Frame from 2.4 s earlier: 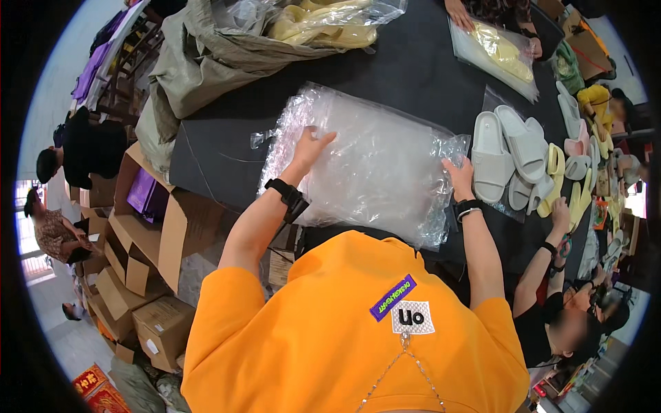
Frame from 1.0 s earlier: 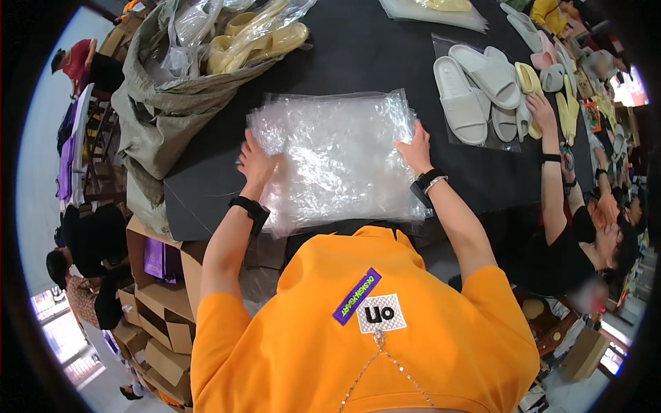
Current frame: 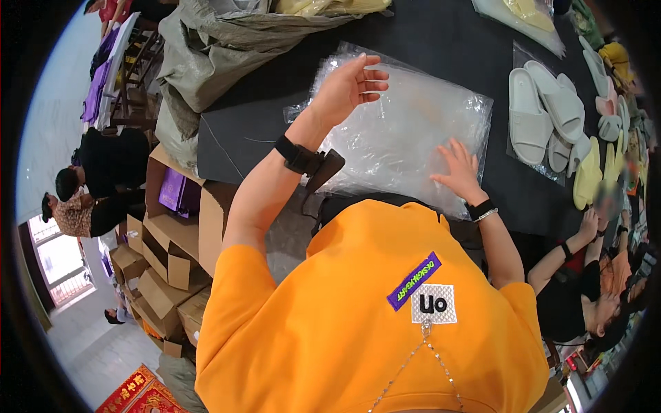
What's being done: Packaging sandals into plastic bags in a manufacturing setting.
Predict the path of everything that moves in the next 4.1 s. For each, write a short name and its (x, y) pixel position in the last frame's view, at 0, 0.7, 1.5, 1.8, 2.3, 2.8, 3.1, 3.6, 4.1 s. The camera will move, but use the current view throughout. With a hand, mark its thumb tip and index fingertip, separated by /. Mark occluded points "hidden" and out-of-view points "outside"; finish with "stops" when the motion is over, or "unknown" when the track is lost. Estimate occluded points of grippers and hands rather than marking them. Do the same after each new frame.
left hand: (363, 57)/(380, 62) (412, 41)/(420, 43) (433, 53)/(438, 47) (433, 61)/(438, 54) (334, 15)/outside (378, 36)/(379, 19) (387, 147)/(397, 127) (417, 170)/(425, 139) (484, 164)/(505, 150)
right hand: (435, 176)/(441, 147) (367, 147)/(355, 145) (361, 169)/(349, 145) (362, 167)/(349, 148) (409, 135)/(368, 122) (462, 103)/(443, 95) (557, 117)/(538, 92) (580, 136)/(563, 108) (516, 65)/(510, 60)

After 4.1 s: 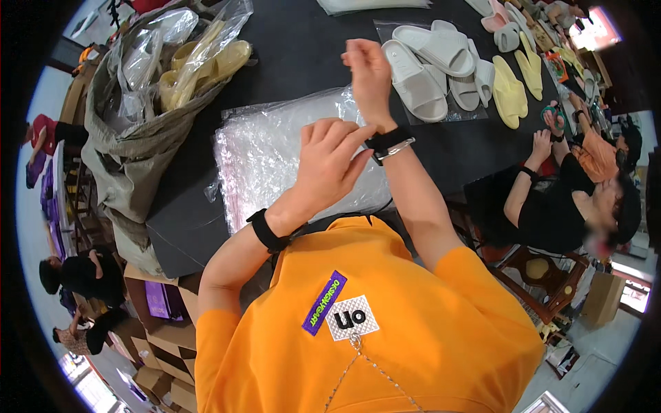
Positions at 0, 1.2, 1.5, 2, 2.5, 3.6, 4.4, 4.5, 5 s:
left hand: (366, 153)/(374, 129) (377, 168)/(388, 158) (369, 172)/(384, 156) (352, 139)/(355, 125) (361, 151)/(366, 122) (372, 144)/(361, 138) (358, 147)/(360, 135) (320, 128)/(322, 110) (360, 152)/(333, 116)
right hand: (353, 47)/(349, 45) (342, 49)/(339, 49) (367, 43)/(364, 42) (372, 33)/(369, 32) (370, 42)/(365, 41) (314, 130)/(311, 121) (305, 84)/(302, 86) (324, 59)/(318, 61) (379, 45)/(364, 39)

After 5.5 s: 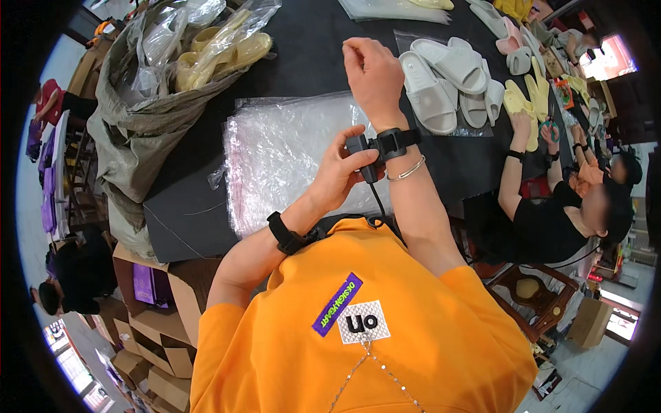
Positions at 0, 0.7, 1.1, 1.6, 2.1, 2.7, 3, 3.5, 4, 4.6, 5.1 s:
left hand: (374, 152)/(364, 131) (392, 188)/(381, 144) (391, 187)/(391, 157) (405, 196)/(400, 168) (381, 191)/(379, 158) (294, 206)/(290, 183) (303, 220)/(304, 194) (292, 236)/(301, 209) (287, 238)/(296, 213) (285, 174)/(286, 151) (221, 70)/(202, 45)
right hand: (350, 47)/(350, 44) (423, 45)/(417, 42) (384, 47)/(383, 42) (451, 53)/(448, 38) (430, 60)/(425, 50) (370, 177)/(366, 151) (364, 183)/(360, 160) (364, 207)/(365, 179) (367, 220)/(361, 178) (364, 211)/(365, 177) (364, 197)/(361, 175)

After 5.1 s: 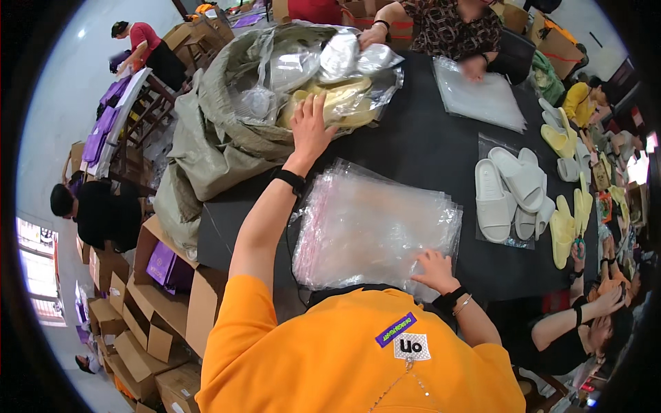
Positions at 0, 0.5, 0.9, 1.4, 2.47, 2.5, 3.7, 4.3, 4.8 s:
pair of yellow sandals: (318, 106) (403, 135) (404, 226) (403, 225) (374, 228) (374, 228) (382, 239) (364, 237) (375, 242)
clear plastic sandal bag: (322, 105) (401, 141) (394, 227) (393, 228) (373, 232) (373, 232) (377, 238) stops
left hand: (333, 127)/(325, 96) (355, 162)/(367, 154) (315, 193)/(323, 198) (346, 259)/(345, 265) (320, 205)/(321, 207) (321, 204)/(322, 206) (374, 251)/(387, 230) (361, 248)/(373, 233) (376, 247)/(386, 232)
right hand: (414, 279)/(418, 260) (441, 242)/(434, 238) (440, 244)/(447, 238) (444, 223)/(458, 216) (433, 250)/(430, 253) (433, 251)/(430, 254) (442, 260)/(438, 260) (451, 263)/(450, 258) (432, 269)/(432, 257)

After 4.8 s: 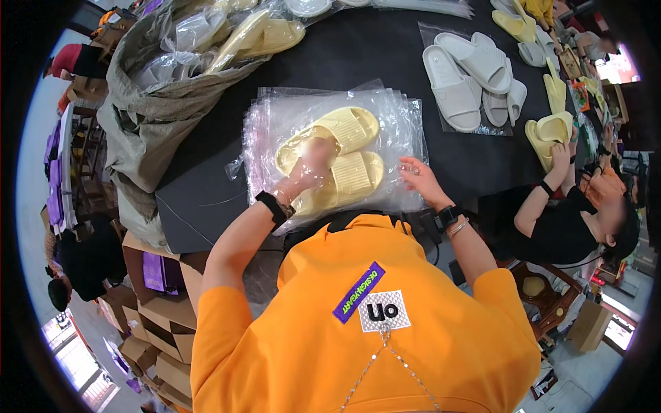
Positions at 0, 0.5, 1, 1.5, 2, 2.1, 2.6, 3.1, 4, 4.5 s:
pair of yellow sandals: (330, 161) (313, 157) (323, 153) (331, 157) (294, 168) (291, 161) (297, 157) (202, 169) (287, 127) (361, 139)
left hand: (332, 167)/(337, 146) (311, 165)/(317, 152) (321, 157)/(332, 142) (335, 160)/(333, 151) (293, 174)/(294, 167) (290, 166)/(290, 162) (290, 163)/(295, 156) (194, 171)/(191, 157) (282, 129)/(281, 124) (364, 137)/(364, 131)
right hand: (402, 174)/(400, 161) (415, 177)/(412, 161) (405, 175)/(403, 158) (408, 178)/(405, 155) (406, 181)/(400, 163) (399, 176)/(396, 158) (399, 178)/(393, 166) (401, 180)/(403, 162) (402, 180)/(395, 167) (405, 190)/(403, 183)

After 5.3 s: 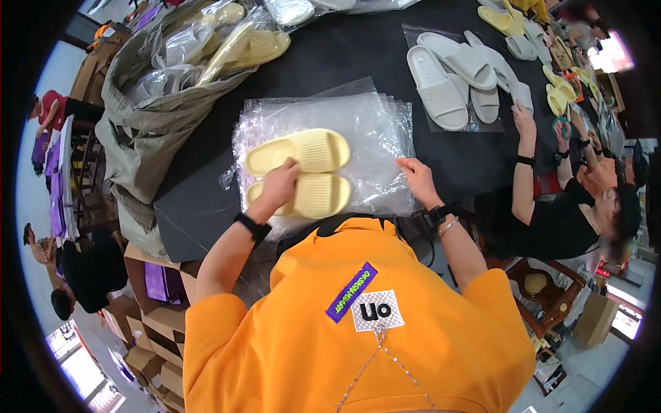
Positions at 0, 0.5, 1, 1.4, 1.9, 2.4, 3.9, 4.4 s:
pair of yellow sandals: (299, 173) (273, 163) (353, 157) (344, 164) (359, 146) (499, 60) (497, 70) (497, 70)
bagged pair of yellow sandals: (246, 51) (246, 51) (246, 51) (246, 51) (246, 51) (246, 51) (241, 42) (246, 11)
left hand: (297, 179)/(298, 173) (260, 165)/(269, 148) (337, 157)/(343, 152) (291, 174)/(285, 161) (290, 183)/(288, 171) (297, 187)/(298, 176) (207, 69)/(202, 72) (171, 78)/(182, 66)
right hand: (404, 167)/(398, 161) (384, 193)/(388, 173) (381, 180)/(385, 149) (374, 183)/(372, 165) (390, 159)/(384, 144) (503, 84)/(503, 81) unknown

